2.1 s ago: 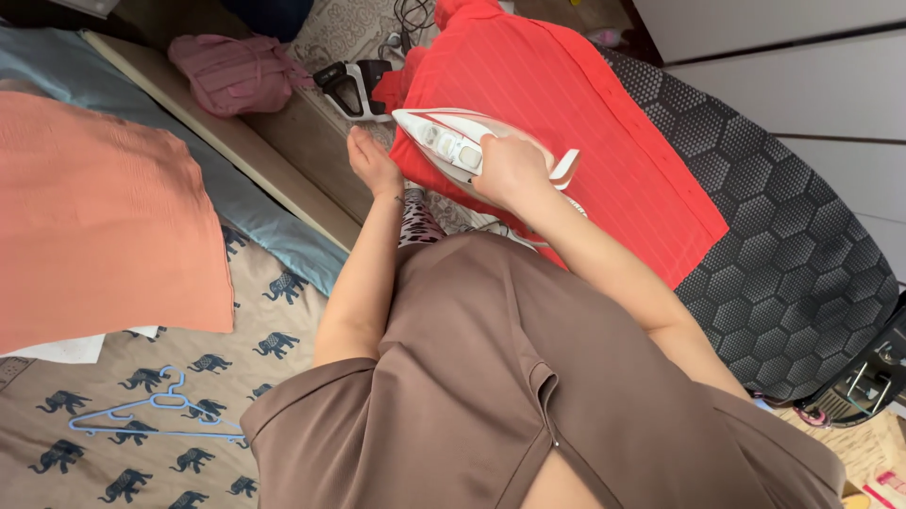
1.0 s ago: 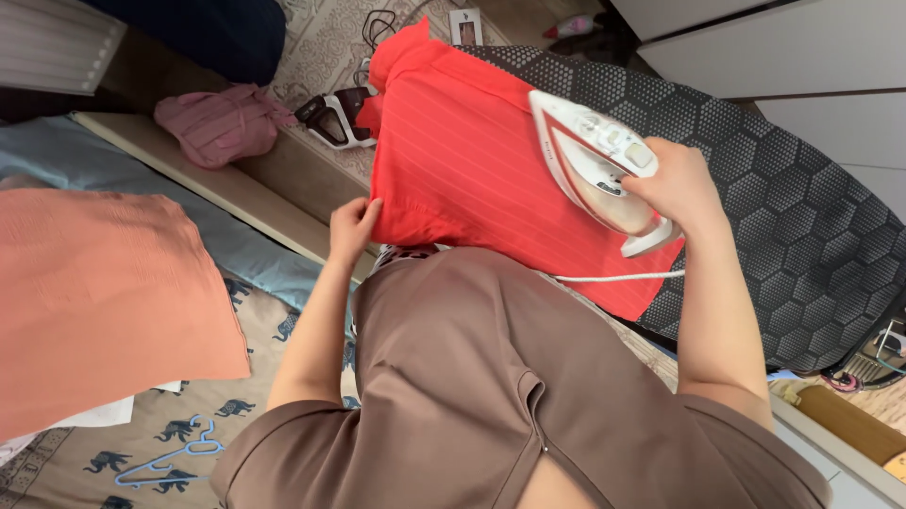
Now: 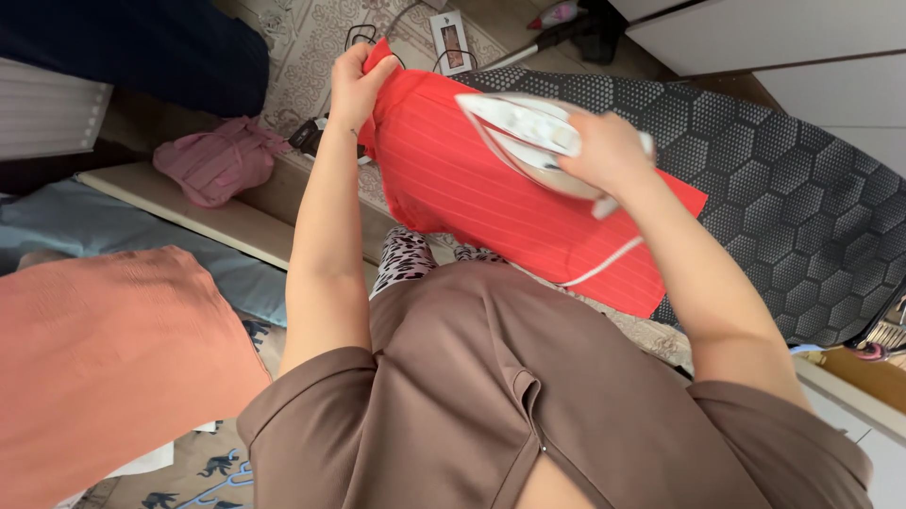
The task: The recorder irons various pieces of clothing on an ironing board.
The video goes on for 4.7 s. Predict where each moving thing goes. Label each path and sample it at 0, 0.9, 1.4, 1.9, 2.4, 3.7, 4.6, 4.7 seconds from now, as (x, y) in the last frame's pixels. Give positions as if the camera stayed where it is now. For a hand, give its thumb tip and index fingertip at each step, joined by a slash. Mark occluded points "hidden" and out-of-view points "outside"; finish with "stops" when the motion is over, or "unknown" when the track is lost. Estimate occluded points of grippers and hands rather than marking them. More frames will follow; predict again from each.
white and copper steam iron: (545, 144) (675, 206) (752, 242) (804, 235) outside outside stops
red pinstriped shirt: (510, 191) (530, 185) (571, 188) (591, 184) (561, 184) (571, 140) (568, 153) (549, 138)
left hand: (393, 59)/(386, 68) (382, 42)/(380, 51) (386, 43)/(384, 56) (412, 98)/(401, 75) (388, 88)/(384, 69) (449, 47)/outside (371, 77)/(380, 68) (393, 39)/(399, 25)
right hand: (565, 158)/(564, 136) (644, 212)/(656, 188) (744, 244)/(752, 245) (791, 234)/(811, 230) (872, 283)/(904, 288) (740, 117)/(746, 122) (679, 171)/(685, 157) (751, 126)/(763, 112)

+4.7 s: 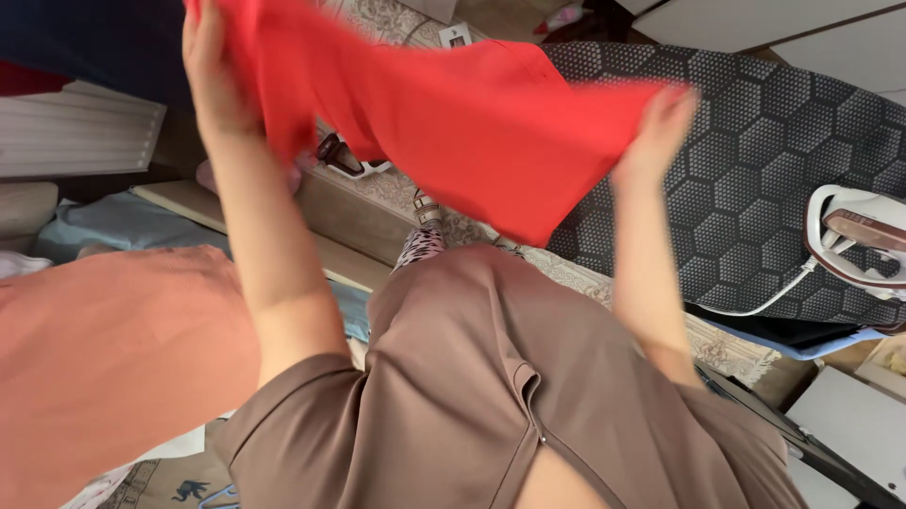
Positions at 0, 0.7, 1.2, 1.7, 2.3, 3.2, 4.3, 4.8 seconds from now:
red pinstriped shirt: (453, 120) (568, 43) (525, 94) (522, 107) (506, 135) (479, 145) (496, 139) (488, 134)
left hand: (273, 33)/(281, 20) (415, 157)/(408, 137) (559, 240)/(561, 223) (422, 140)/(418, 142) (346, 108)/(356, 99) (270, 114)/(295, 104) (340, 113)/(341, 117) (326, 148)/(338, 151)
right hand: (672, 96)/(691, 82) outside outside (690, 24)/(684, 22) (688, 75)/(689, 67) (664, 100)/(663, 92) (672, 58)/(671, 55) (678, 34)/(694, 32)

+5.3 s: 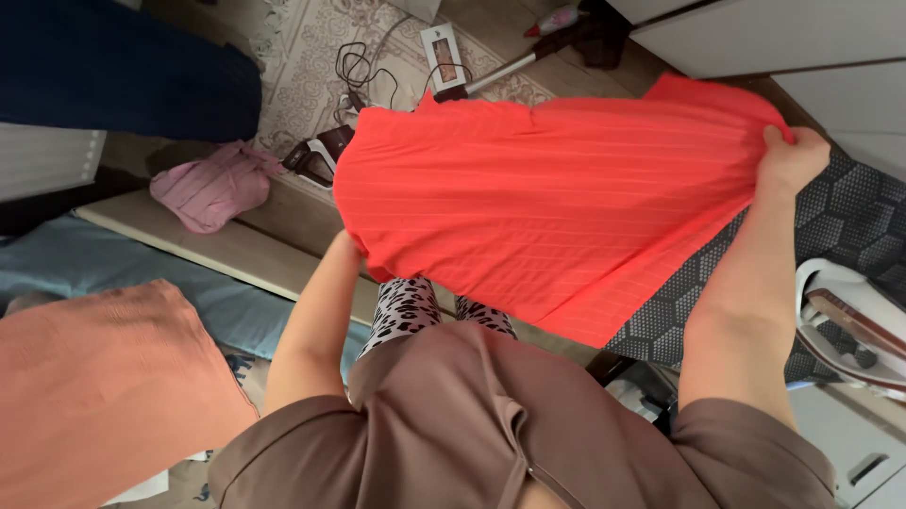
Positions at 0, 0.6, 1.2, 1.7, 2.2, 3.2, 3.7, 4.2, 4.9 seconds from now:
white and copper steam iron: (856, 328) (856, 328) (856, 328) (856, 328) (856, 328) (742, 264) (570, 241) (564, 236) (637, 325)
red pinstriped shirt: (545, 198) (539, 204) (565, 204) (580, 196) (521, 145) (525, 217) stops
left hand: (382, 210)/(399, 212) (427, 105)/(397, 73) (693, 148)/(707, 150) unknown
right hand: (762, 128)/(778, 127) (680, 233)/(704, 242) (674, 319)/(676, 325) (683, 324)/(687, 326) (689, 326)/(696, 327) (758, 290)/(765, 266) (580, 244)/(584, 218) (570, 245)/(580, 220) (638, 335)/(653, 333)

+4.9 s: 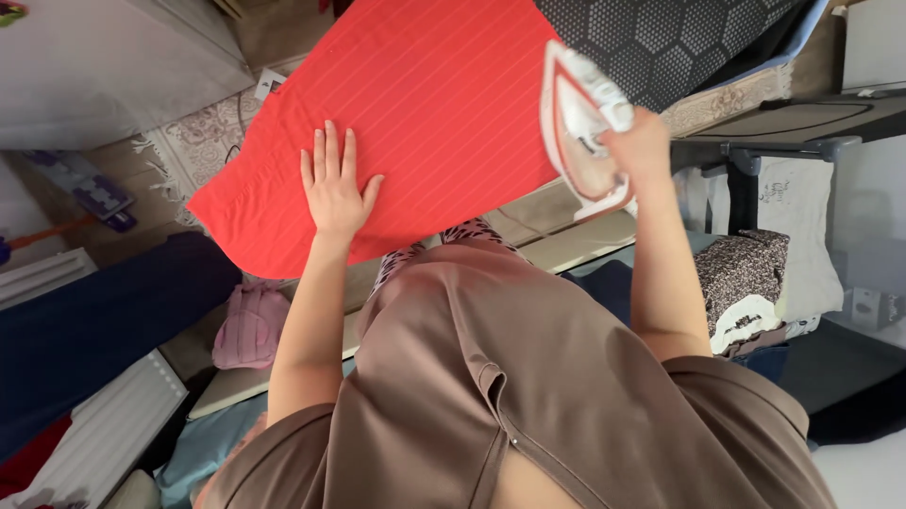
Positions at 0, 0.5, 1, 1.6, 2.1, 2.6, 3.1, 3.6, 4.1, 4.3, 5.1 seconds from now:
white and copper steam iron: (587, 130) (575, 134) (525, 59) outside (542, 38) (543, 53) (491, 99) (482, 30) outside outside (519, 93)
red pinstriped shirt: (403, 134) (403, 134) (403, 134) (403, 134) (403, 134) (403, 134) (383, 144) (382, 123) (404, 130) stops
left hand: (381, 175)/(346, 129) (376, 162)/(334, 118) (398, 144)/(358, 95) (400, 143)/(362, 97) (399, 141)/(360, 95) (392, 135)/(355, 90) outside outside unknown
right hand: (600, 136)/(615, 121) (586, 149)/(592, 120) (541, 66)/(551, 41) outside (556, 39)/(572, 16) (558, 57)/(571, 36) (506, 116)/(522, 100) (488, 48)/(506, 38) outside outside (525, 93)/(542, 67)

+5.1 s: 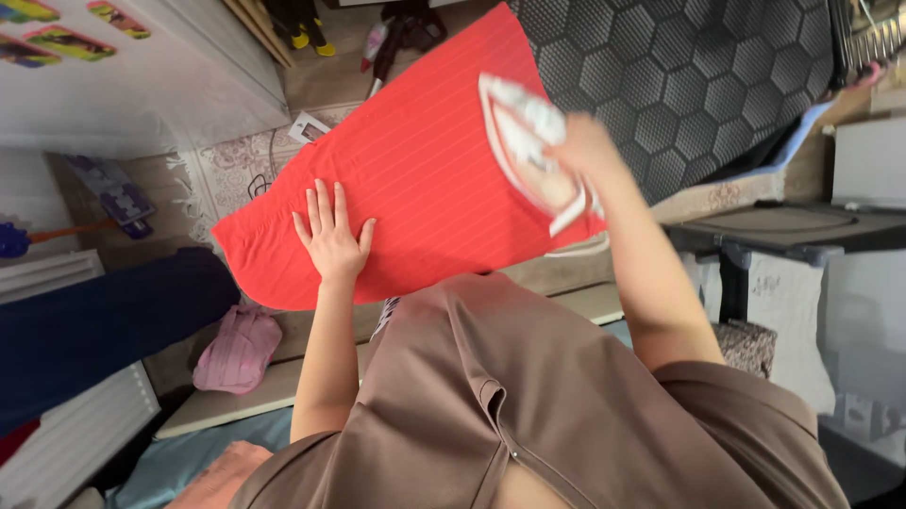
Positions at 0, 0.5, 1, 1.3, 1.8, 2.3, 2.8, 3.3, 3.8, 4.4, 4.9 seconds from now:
white and copper steam iron: (538, 153) (589, 198) (638, 114) (661, 69) (513, 106) (438, 117) (426, 162) (343, 200) (415, 266) (477, 121) (524, 228)
red pinstriped shirt: (418, 184) (418, 184) (418, 184) (418, 184) (418, 184) (418, 184) (460, 200) (357, 278) (357, 278) (454, 209) (485, 166)
left hand: (373, 220)/(336, 185) (371, 215)/(331, 181) (426, 237)/(396, 201) (549, 257)/(544, 214) (577, 254)/(575, 237) (358, 269)/(350, 269) (296, 185)/(300, 194) (264, 249)/(275, 246) (269, 299)/(280, 294) (310, 215)/(312, 218) (322, 213)/(322, 217)
right hand: (543, 154)/(560, 133) (599, 199)/(615, 190) (649, 145)/(657, 130) (694, 73)/(710, 58) (523, 93)/(511, 69) (448, 106)/(437, 88) (444, 160)/(428, 140) (347, 193)/(337, 176) (429, 275)/(423, 263) (482, 118)/(479, 95) (547, 245)/(536, 226)

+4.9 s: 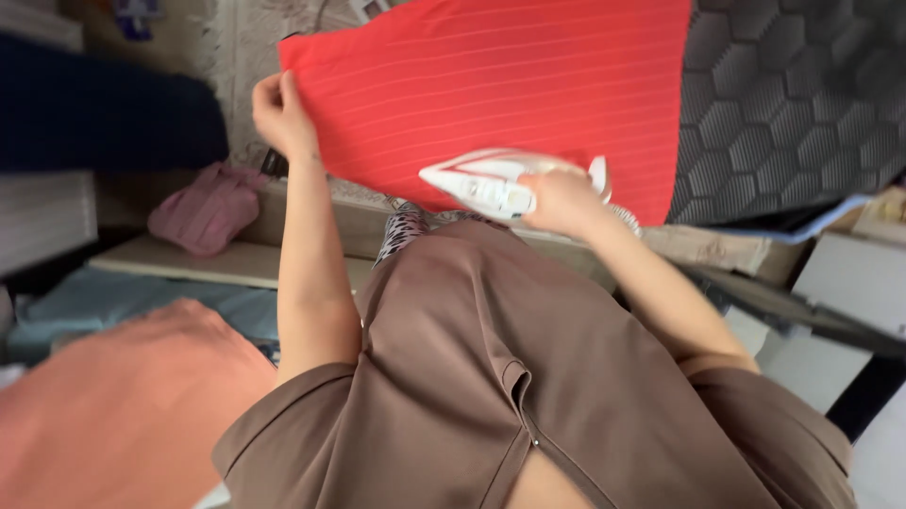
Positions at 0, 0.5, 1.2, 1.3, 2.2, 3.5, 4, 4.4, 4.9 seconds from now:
white and copper steam iron: (510, 187) (657, 202) (612, 175) (646, 151) (706, 86) (457, 73) (325, 55) (370, 173) (340, 122)
left hand: (295, 75)/(292, 81) (447, 146)/(424, 92) (462, 146)/(441, 91) (463, 146)/(443, 92) (461, 139)/(429, 87) (343, 151)/(298, 126) (261, 156)/(222, 142) (187, 127)/(159, 110) (182, 127)/(160, 110)
right hand: (525, 213)/(521, 190) (666, 214)/(682, 206) (625, 184)/(640, 164) (658, 160)/(678, 138) (729, 79)/(729, 55) (477, 76)/(472, 51) (341, 58)/(345, 41) (389, 190)/(386, 176) (348, 126)/(343, 104)

